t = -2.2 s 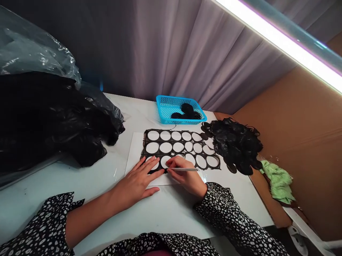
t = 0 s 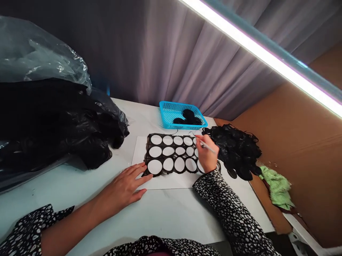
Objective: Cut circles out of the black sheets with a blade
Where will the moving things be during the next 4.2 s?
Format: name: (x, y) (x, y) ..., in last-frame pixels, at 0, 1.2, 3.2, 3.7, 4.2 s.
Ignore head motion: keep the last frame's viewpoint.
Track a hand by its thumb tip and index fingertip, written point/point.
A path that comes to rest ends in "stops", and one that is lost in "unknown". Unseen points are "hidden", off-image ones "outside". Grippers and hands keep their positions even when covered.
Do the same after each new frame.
left hand: (144, 187)/(153, 177) (172, 155)/(180, 149) unknown
right hand: (198, 139)/(196, 140) (194, 150)/(195, 153) unknown

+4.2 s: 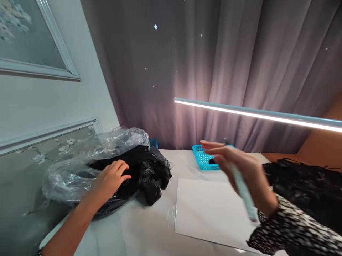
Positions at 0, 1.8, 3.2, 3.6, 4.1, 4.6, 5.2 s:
white pen-shaped blade: hidden hidden (297, 227) outside (292, 196) (288, 191) (259, 181)
black sheet with round holes: hidden (202, 182) (228, 206) (240, 217) (216, 205) (203, 196) (202, 194)
black circle cutout: hidden (223, 195) (246, 237) (253, 247) (209, 241) (204, 236) (204, 236)
left hand: (131, 173)/(129, 171) (206, 186)/(204, 163) (199, 203)/(200, 205) (189, 188)/(191, 196) (172, 169)/(173, 172) (237, 211)/(236, 199) (249, 222)/(246, 199)

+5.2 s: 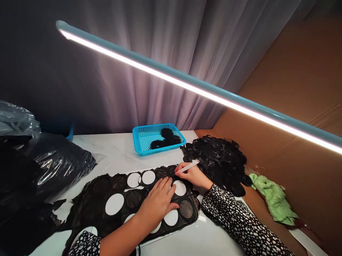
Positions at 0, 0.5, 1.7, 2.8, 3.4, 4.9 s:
white pen-shaped blade: (188, 167) (187, 168) (203, 156) (174, 173) (215, 161) (200, 209)
left hand: (177, 208)/(176, 187) (177, 207)/(177, 186) (167, 208)/(168, 185) (164, 212)/(164, 187) (159, 190)/(161, 181) (176, 243)/(183, 217)
right hand: (176, 174)/(178, 175) (176, 174)/(179, 176) (187, 158)/(190, 163) (162, 181)/(163, 183) (199, 158)/(203, 164) (184, 214)/(185, 217)

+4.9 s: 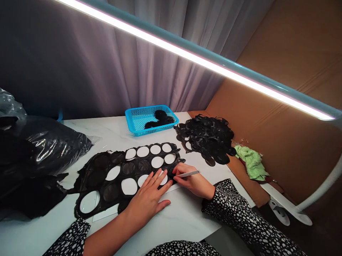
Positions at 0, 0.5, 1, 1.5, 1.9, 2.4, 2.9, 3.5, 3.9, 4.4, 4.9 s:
white pen-shaped blade: (187, 174) (193, 141) (159, 163) (159, 164) (153, 194) (230, 144) (236, 168) (143, 171) (140, 170) (151, 138) (131, 158)
left hand: (168, 200)/(173, 182) (186, 226)/(191, 198) (142, 201)/(144, 181) stops
right hand: (174, 179)/(175, 181) (183, 141)/(184, 145) (147, 173)/(151, 174) (144, 174)/(151, 176) (141, 180)/(141, 181) (225, 135)/(224, 140) (236, 149)/(237, 148) (126, 182)/(133, 181) (128, 180)/(134, 180) (144, 138)/(144, 142) (118, 170)/(123, 170)

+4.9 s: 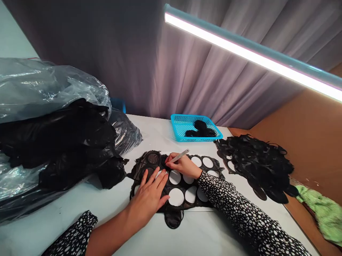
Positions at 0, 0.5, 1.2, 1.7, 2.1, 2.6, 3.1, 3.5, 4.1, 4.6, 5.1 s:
white pen-shaped blade: (179, 156) (174, 181) (169, 154) (167, 154) (171, 154) (161, 172) (160, 169) (167, 146) (319, 160) (239, 153) (252, 161)
black sheet with round holes: (170, 181) (170, 181) (170, 181) (170, 181) (172, 177) (171, 188) (171, 188) (171, 188) (177, 172) (181, 172) (184, 165)
left hand: (168, 193)/(170, 177) (166, 194)/(169, 177) (169, 195)/(165, 179) (166, 203)/(165, 179) (167, 201)/(170, 183) (156, 212)/(149, 192) (157, 211)/(151, 193) (158, 215)/(151, 192) (162, 153)/(158, 151) (159, 150)/(156, 151) (163, 154)/(161, 154)
right hand: (167, 165)/(171, 166) (166, 167)/(167, 170) (157, 164)/(159, 165) (157, 164)/(158, 163) (165, 147)/(163, 149) (151, 176)/(151, 178) (149, 183)/(152, 183) (166, 148)/(164, 152) (288, 153)/(295, 160) (220, 154)/(224, 157) (232, 161)/(230, 165)

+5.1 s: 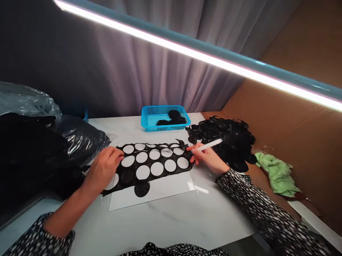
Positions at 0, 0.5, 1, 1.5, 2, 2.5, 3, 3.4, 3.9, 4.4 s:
white pen-shaped blade: (208, 145) (210, 162) (138, 172) (137, 172) (173, 143) (214, 172) (164, 191) (161, 189) (170, 215) (170, 218)
black circle cutout: (142, 188) (142, 188) (142, 188) (142, 188) (142, 188) (142, 188) (141, 187) (136, 193) (140, 228) (143, 226)
left hand: (123, 156)/(124, 157) (127, 208)/(133, 190) (126, 211)/(127, 194) (125, 210)/(127, 194) (124, 210)/(126, 194) (138, 189)/(140, 185) (139, 180)/(136, 183) (138, 177)/(135, 184) (142, 179)/(138, 186) (151, 181)/(148, 185)
right hand: (191, 149)/(193, 152) (191, 168)/(196, 173) (126, 186)/(129, 186) (125, 187)/(129, 186) (162, 141)/(161, 144) (191, 171)/(189, 173) (144, 198)/(151, 201) (143, 194)/(150, 196) (150, 226)/(155, 228) (148, 230)/(153, 231)

